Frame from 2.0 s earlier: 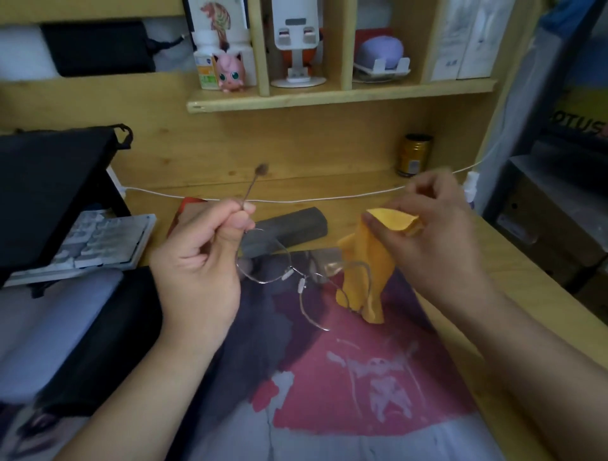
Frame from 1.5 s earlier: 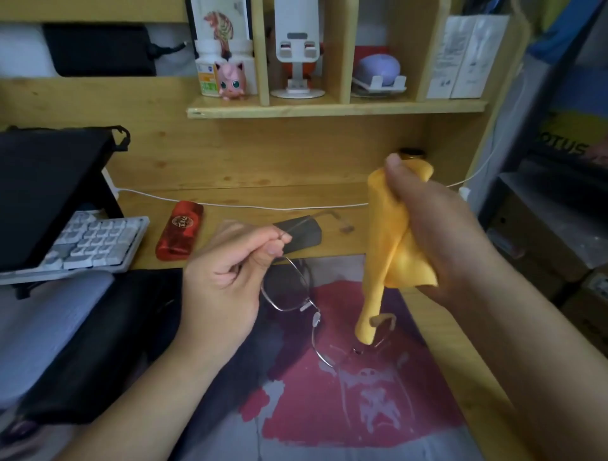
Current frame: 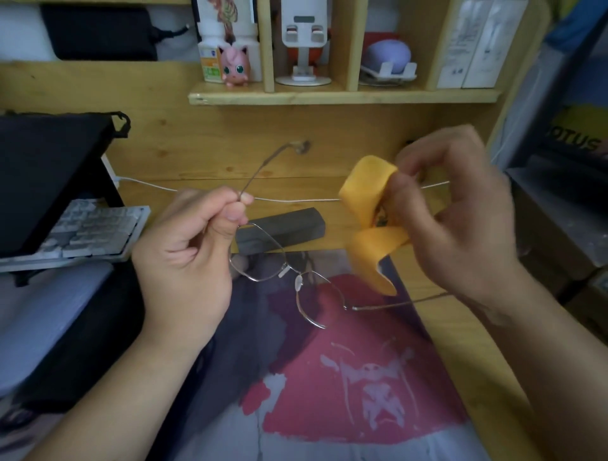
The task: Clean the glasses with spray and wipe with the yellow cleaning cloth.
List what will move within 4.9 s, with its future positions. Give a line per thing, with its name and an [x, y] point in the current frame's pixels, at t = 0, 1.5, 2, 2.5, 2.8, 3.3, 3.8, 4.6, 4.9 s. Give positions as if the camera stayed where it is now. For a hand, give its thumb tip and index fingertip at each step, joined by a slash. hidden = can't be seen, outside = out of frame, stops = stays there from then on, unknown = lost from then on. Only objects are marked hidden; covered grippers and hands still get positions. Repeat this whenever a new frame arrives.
thin metal-framed glasses: [295, 272] [296, 293] [287, 274] [290, 286] [295, 292] [296, 298] [299, 293] [281, 286] [298, 295]
yellow cleaning cloth: [371, 219] [313, 348] [314, 297] [324, 351] [324, 376] [321, 379] [331, 377] [324, 364] [314, 368]
left hand: [232, 204]/[246, 198] [253, 211]/[262, 207] [231, 199]/[243, 197] [241, 200]/[254, 202] [249, 206]/[262, 204] [259, 211]/[271, 211] [252, 210]/[264, 207] [229, 195]/[243, 195] [257, 212]/[269, 209]
right hand: [397, 174]/[401, 173] [304, 342]/[283, 337] [343, 234]/[290, 271] [315, 351]/[284, 310] [299, 347]/[289, 348] [295, 364]/[296, 348] [305, 322]/[292, 320] [307, 345]/[283, 339] [290, 352]/[298, 334]

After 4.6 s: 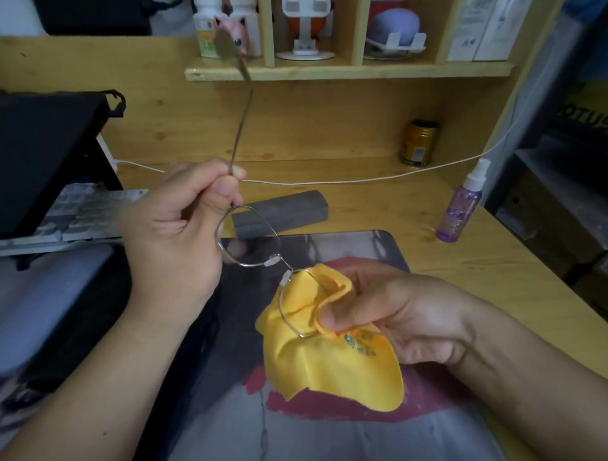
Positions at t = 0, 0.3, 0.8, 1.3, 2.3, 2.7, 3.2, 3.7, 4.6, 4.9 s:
thin metal-framed glasses: [283, 266] [300, 275] [298, 266] [329, 349] [345, 338] [343, 288] [293, 245] [332, 270] [323, 247] [318, 280]
yellow cleaning cloth: [328, 344] [318, 348] [324, 328] [317, 339] [315, 320] [344, 269] [360, 271] [354, 258] [348, 271] [348, 271]
left hand: [228, 172]/[243, 172] [258, 190]/[270, 186] [246, 185]/[264, 186] [324, 236]/[338, 236] [338, 242]/[347, 243] [298, 218]/[311, 211] [227, 183]/[235, 168] [280, 210]/[291, 200] [278, 255]/[289, 252] [270, 300]/[256, 303]
right hand: [311, 326]/[286, 320] [293, 332]/[302, 314] [311, 268]/[294, 283] [320, 328]/[303, 320] [300, 291]/[295, 279] [334, 241]/[327, 246] [365, 222]/[399, 251] [374, 218]/[380, 234] [374, 234]/[371, 227] [372, 285]/[381, 272]

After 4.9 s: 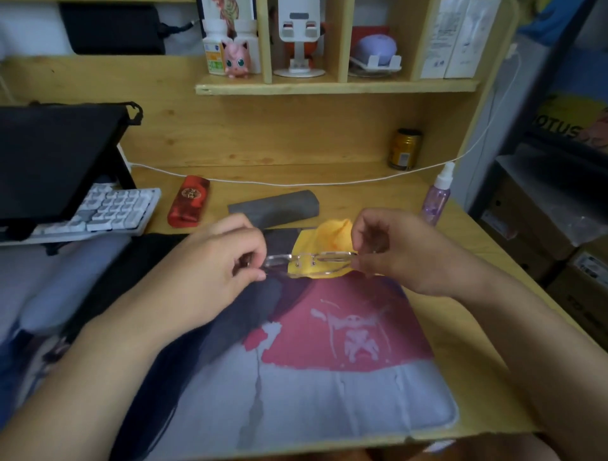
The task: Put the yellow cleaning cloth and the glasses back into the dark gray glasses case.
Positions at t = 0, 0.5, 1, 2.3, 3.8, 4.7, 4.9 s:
thin metal-framed glasses: [306, 260] [305, 326] stops
yellow cleaning cloth: [323, 249] [323, 249] [326, 242] [345, 225] [295, 255] [304, 269] [305, 269]
left hand: [265, 275]/[253, 273] [243, 330]/[226, 319] [341, 235]/[339, 184] [292, 194]/[292, 209] [275, 201]/[280, 202] [269, 266]/[273, 260] [270, 287]/[273, 278]
right hand: [350, 264]/[357, 252] [382, 301]/[379, 296] [357, 216]/[358, 219] [355, 206]/[333, 193] [335, 218]/[336, 222] [344, 273]/[337, 268] [347, 281]/[341, 276]

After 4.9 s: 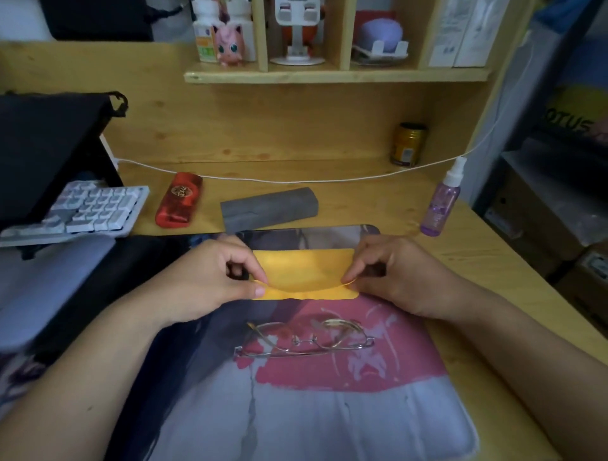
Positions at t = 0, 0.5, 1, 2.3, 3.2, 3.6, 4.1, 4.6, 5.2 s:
dark gray glasses case: [270, 209] [270, 209] [270, 209] [270, 209] [270, 209] [260, 210] [301, 234] [309, 231] [302, 229]
left hand: [266, 294]/[268, 285] [256, 274]/[259, 266] [258, 250]/[269, 239] [251, 281]/[261, 283] [263, 272]/[252, 294] [227, 228]/[219, 223] [288, 248]/[265, 186] [286, 257]/[277, 210] [260, 222]/[263, 202]
right hand: [350, 287]/[343, 281] [350, 282]/[347, 278] [350, 245]/[341, 242] [340, 291]/[338, 281] [355, 259]/[348, 260] [279, 222]/[266, 191] [317, 237]/[311, 213] [343, 197]/[346, 197] [331, 277]/[336, 267]

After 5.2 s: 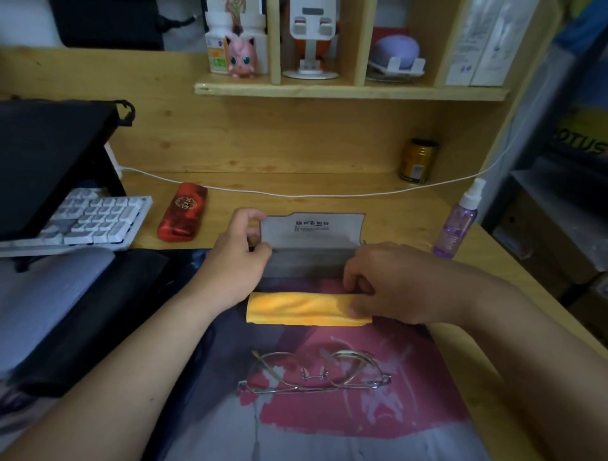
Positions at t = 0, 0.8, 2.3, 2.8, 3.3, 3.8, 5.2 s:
thin metal-framed glasses: [314, 374] [314, 374] [314, 374] [314, 374] [309, 335] [304, 258] [338, 192]
yellow cleaning cloth: [309, 309] [318, 263] hidden [335, 253] stops
dark gray glasses case: [312, 249] [305, 230] [314, 249] [319, 261] [319, 261] [319, 261] [315, 252]
left hand: [267, 239]/[271, 219] [315, 263]/[316, 265] [312, 261]/[304, 257] [231, 411]/[239, 371] [262, 368]/[245, 384] [276, 308]/[261, 331] [302, 264]/[283, 236]
right hand: [342, 302]/[347, 291] [337, 248]/[343, 244] [342, 271]/[319, 251] [379, 364]/[383, 349] [360, 320]/[370, 320] [326, 236]/[329, 248] [341, 178]/[342, 188]

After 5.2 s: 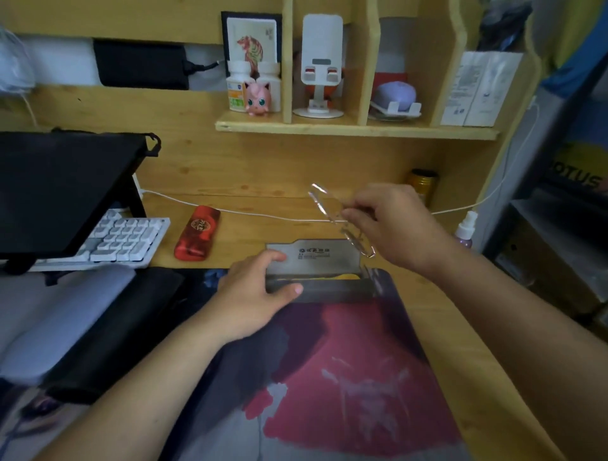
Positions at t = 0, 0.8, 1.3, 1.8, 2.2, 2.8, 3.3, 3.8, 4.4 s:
thin metal-framed glasses: [340, 221] [301, 272] [304, 272] [309, 273] [308, 273] [317, 267] [320, 236] [301, 296] [291, 302]
yellow cleaning cloth: [328, 277] [328, 277] [328, 277] [328, 278] [327, 280] [327, 282] [325, 306] [287, 306] [284, 312]
dark gray glasses case: [318, 276] [304, 269] [306, 267] [309, 274] [312, 275] [314, 280] [323, 295] [296, 309] [291, 312]
left hand: [306, 287]/[290, 259] [301, 299]/[280, 232] [301, 297]/[280, 232] [299, 295]/[283, 242] [297, 287]/[278, 245] [278, 289]/[283, 274] [311, 282]/[287, 248] [274, 269]/[290, 263] [273, 264]/[292, 260]
right hand: [343, 209]/[344, 218] [305, 281]/[313, 283] [316, 263]/[306, 272] [324, 257]/[310, 260] [316, 271]/[307, 276] [314, 259]/[325, 265] [329, 232]/[324, 243] [315, 270]/[310, 281] [295, 279]/[293, 273]

